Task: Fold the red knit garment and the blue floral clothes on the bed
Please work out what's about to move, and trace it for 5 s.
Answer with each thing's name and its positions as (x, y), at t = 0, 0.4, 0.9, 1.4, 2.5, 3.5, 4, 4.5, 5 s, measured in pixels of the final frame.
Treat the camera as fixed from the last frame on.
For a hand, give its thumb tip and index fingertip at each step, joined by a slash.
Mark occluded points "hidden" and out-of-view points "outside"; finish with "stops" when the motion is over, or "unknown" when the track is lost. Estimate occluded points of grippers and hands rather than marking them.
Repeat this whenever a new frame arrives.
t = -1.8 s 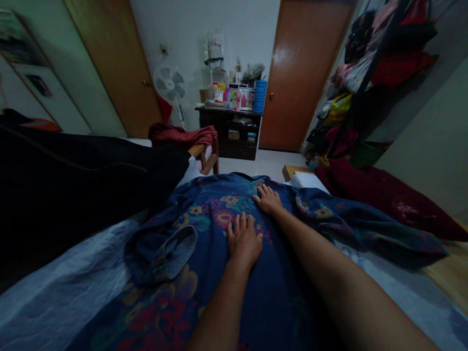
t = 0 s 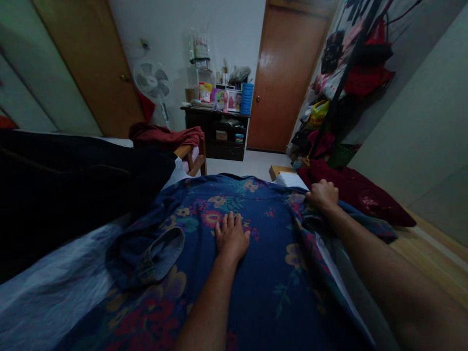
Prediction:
right hand: (307, 193)/(310, 191) (294, 187)/(292, 188) (301, 184)/(300, 184) (291, 189)/(288, 189) (294, 184)/(296, 181) (333, 189)/(336, 190) (351, 232)/(348, 219) (348, 237)/(331, 225) (309, 230)/(315, 239)

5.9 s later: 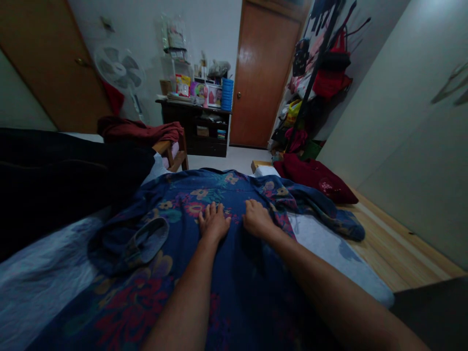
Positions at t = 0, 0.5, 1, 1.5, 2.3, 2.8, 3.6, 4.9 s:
blue floral long-sleeved shirt: (224, 232) (224, 233) (223, 233) (221, 230) (215, 240) (216, 247) stops
right hand: (245, 215)/(245, 205) (253, 222)/(263, 207) (236, 213)/(234, 206) (221, 212)/(219, 204) (206, 219)/(203, 210) (204, 219)/(202, 213) stops

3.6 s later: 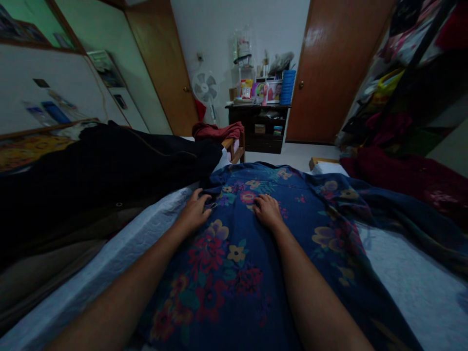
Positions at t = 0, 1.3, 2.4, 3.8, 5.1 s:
left hand: (209, 210)/(211, 199) (210, 204)/(214, 194) (215, 219)/(215, 209) (222, 215)/(216, 211) (232, 203)/(233, 197)

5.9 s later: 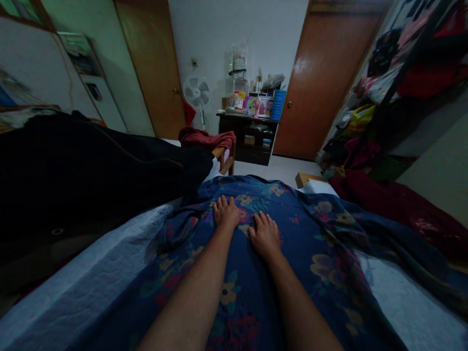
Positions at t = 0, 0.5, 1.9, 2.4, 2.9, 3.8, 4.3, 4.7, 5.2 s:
left hand: (235, 207)/(231, 198) (239, 210)/(245, 201) (238, 180)/(234, 177) unknown
right hand: (250, 227)/(254, 215) (250, 223)/(251, 217) (249, 211)/(252, 201) (249, 211)/(252, 201) (249, 211)/(252, 201) (253, 210)/(253, 200) (259, 208)/(265, 200) (267, 208)/(276, 202) (261, 208)/(266, 201)

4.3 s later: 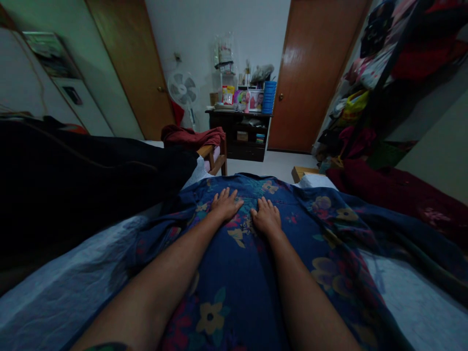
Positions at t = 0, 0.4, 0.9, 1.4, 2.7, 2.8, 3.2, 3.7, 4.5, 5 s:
blue floral long-sleeved shirt: (249, 244) (248, 243) (246, 248) (248, 254) (249, 275) stops
left hand: (243, 202)/(236, 192) (230, 201)/(223, 193) (241, 239)/(237, 222) (236, 261)/(229, 237) (213, 348)/(215, 303) (212, 349)/(210, 301) outside/(192, 308) (213, 338)/(214, 297) (167, 299)/(166, 285) (177, 338)/(191, 303)
right hand: (252, 209)/(258, 199) (261, 209)/(271, 200) (254, 209)/(259, 200) (251, 217)/(257, 206) (238, 335)/(241, 293) (251, 331)/(258, 290) (296, 333)/(305, 296) outside/(256, 327) stops

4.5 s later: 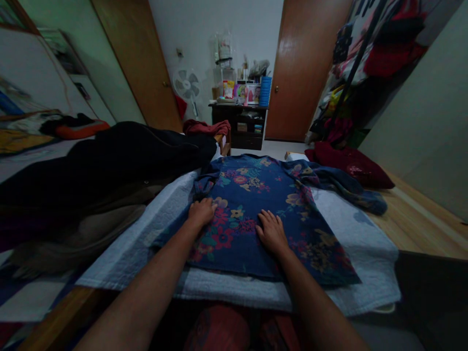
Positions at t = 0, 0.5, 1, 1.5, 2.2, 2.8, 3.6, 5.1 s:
left hand: (215, 206)/(211, 204) (224, 213)/(227, 206) (236, 230)/(230, 216) (232, 233)/(226, 219) (227, 225)/(220, 216) (259, 244)/(259, 230) (259, 259)/(256, 257) (266, 231)/(267, 220)
right hand: (258, 226)/(258, 215) (257, 226)/(258, 215) (260, 229)/(262, 216) (277, 240)/(281, 225) (272, 248)/(272, 232) (273, 248)/(268, 233) (276, 266)/(267, 257) (280, 234)/(277, 234)

